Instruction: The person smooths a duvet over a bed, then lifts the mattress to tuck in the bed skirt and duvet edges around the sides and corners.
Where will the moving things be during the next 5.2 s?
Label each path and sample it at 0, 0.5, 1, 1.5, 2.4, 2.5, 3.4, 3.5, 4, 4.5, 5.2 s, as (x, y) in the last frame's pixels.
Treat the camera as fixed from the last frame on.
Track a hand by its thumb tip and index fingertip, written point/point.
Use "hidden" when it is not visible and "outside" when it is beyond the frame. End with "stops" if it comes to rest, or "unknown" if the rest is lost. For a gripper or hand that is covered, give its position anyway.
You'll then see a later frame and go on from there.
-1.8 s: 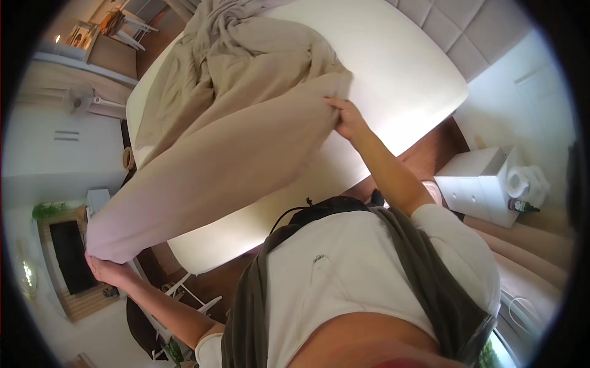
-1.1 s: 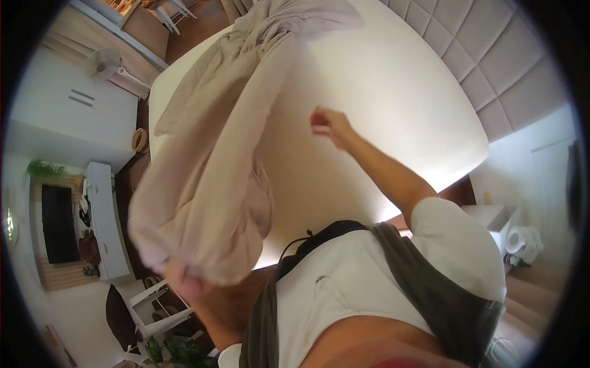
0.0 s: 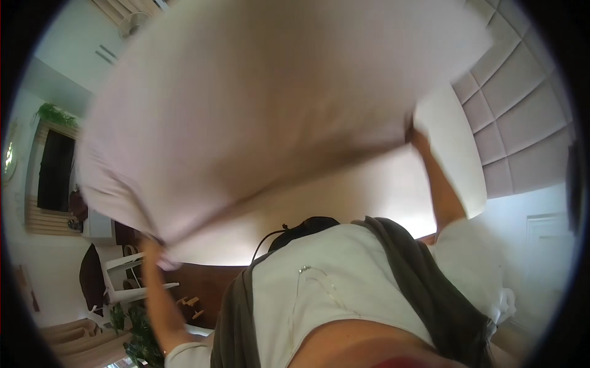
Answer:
beige duvet: (277, 106) (298, 152) (226, 80) (224, 45) (271, 164) (261, 179) (176, 216) (184, 216) (229, 205) (266, 186) (337, 162)
left hand: (157, 248)/(150, 243) (211, 271)/(221, 263) (85, 100)/(78, 92) (25, 154)/(26, 144) (219, 241)/(212, 236) (219, 239)/(213, 234) (128, 253)/(136, 247) (137, 268)/(144, 264) (160, 281)/(157, 286) (277, 245)/(281, 233) (377, 171)/(375, 170)
right hand: (403, 136)/(413, 124) (416, 212)/(409, 210) outside unknown

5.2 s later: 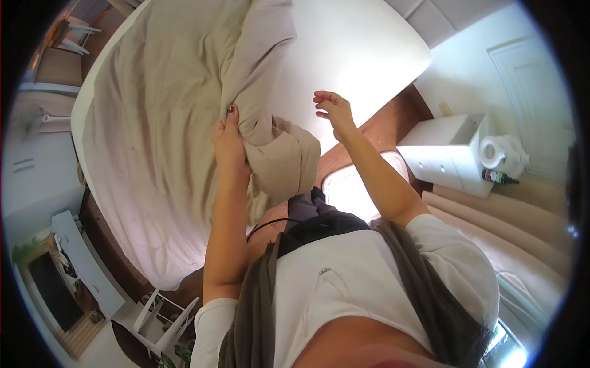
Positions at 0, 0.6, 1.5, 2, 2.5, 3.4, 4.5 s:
beige duvet: (189, 129) (177, 87) (257, 85) (236, 24) outside outside (290, 2)
left hand: (238, 108)/(244, 105) (191, 106)/(204, 100) unknown
right hand: (319, 104)/(314, 96) outside (339, 45)/(335, 48) (306, 15)/(299, 16) (389, 41)/(392, 47) (407, 1)/outside (398, 32)/(398, 27)

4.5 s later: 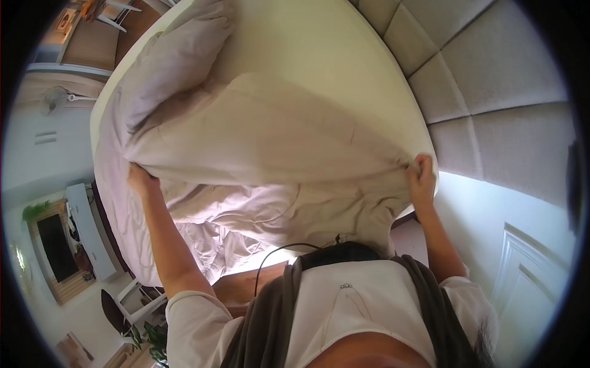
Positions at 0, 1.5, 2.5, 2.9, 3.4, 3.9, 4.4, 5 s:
beige duvet: (244, 152) (210, 172) (324, 109) (320, 125) (335, 124) (329, 129) (312, 124) (276, 132)
left hand: (136, 161)/(141, 157) (86, 146)/(91, 134) outside (332, 85)/(320, 70) (302, 39)/(298, 36) (310, 39)/(302, 30) (371, 206)/(378, 181) (342, 186)/(351, 169)
right hand: (401, 169)/(405, 161) (362, 168)/(367, 146) (441, 125)/(444, 120) (388, 183)/(396, 175) (442, 192)/(447, 186) (432, 184)/(434, 184) (430, 183)/(433, 185) (441, 168)/(446, 159)

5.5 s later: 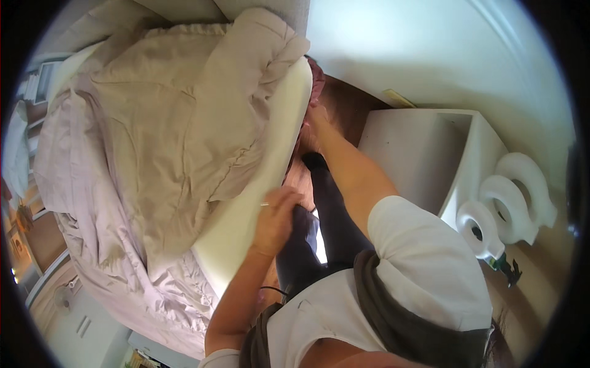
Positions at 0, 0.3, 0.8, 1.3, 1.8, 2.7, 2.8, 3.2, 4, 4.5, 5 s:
beige duvet: (147, 166) (147, 166) (147, 166) (147, 166) (147, 166) (147, 166) (147, 166) (147, 166) (168, 280) (172, 315) (172, 315)
maroon ruffled bed skirt: (313, 97) (304, 116) (331, 135) (341, 130) (300, 206) (254, 291) (250, 298) (240, 314) (255, 320) (241, 344) (245, 337)
left hand: (283, 205)/(293, 191) (301, 192)/(295, 165) (328, 179)/(320, 152) (333, 156)/(332, 135) (284, 278)/(279, 274) (257, 301)/(253, 298) (251, 312)/(248, 309) (245, 322)/(243, 319) (257, 324)/(255, 324) (243, 339)/(240, 339) (244, 340)/(243, 338)
right hand: (304, 110)/(306, 109) (306, 107)/(308, 108) (338, 77)/(337, 76) (316, 56)/(311, 48) (315, 62)/(313, 48) (245, 269)/(242, 269) (244, 266)/(241, 265) (236, 298)/(234, 296) (136, 323)/(133, 319) (243, 332)/(236, 330) (245, 328)/(245, 329)

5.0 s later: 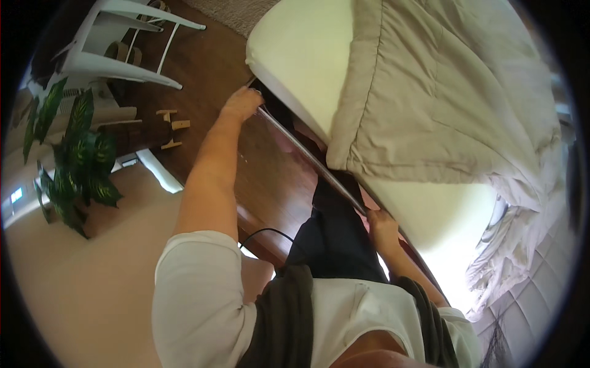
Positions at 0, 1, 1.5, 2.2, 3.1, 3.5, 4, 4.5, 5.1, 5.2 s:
maroon ruffled bed skirt: (309, 158) (296, 119) (265, 34) outside outside outside outside outside outside hidden
left hand: (254, 107)/(258, 105) (258, 43)/(260, 47) (293, 12)/(300, 5) outside outside outside outside outside outside unknown
right hand: (373, 218)/(369, 214) (259, 94)/(269, 87) (240, 58)/(258, 47) outside outside outside outside outside outside outside

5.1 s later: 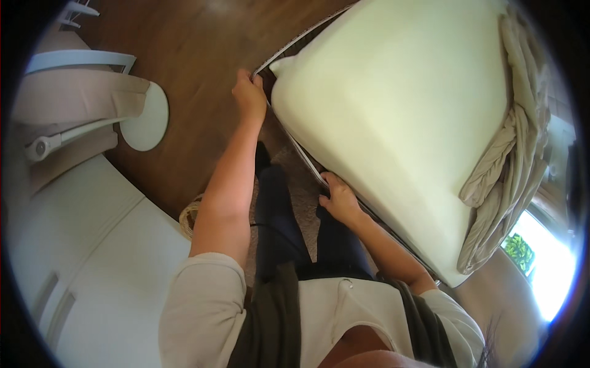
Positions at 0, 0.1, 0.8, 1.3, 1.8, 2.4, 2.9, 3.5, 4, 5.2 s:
maroon ruffled bed skirt: (293, 147) (286, 130) (294, 149) (300, 153) (276, 116) (342, 9) outside outside outside outside
left hand: (259, 75)/(253, 76) (262, 72)/(256, 75) (276, 107)/(277, 86) (265, 99)/(262, 84) (268, 101)/(273, 89) (255, 43)/(265, 37) outside outside outside outside
right hand: (323, 197)/(326, 177) (314, 187)/(319, 165) (317, 179)/(318, 174) (334, 203)/(344, 189) (301, 147)/(305, 129) (327, 39)/(352, 38) (333, 2)/(341, 3) outside outside outside

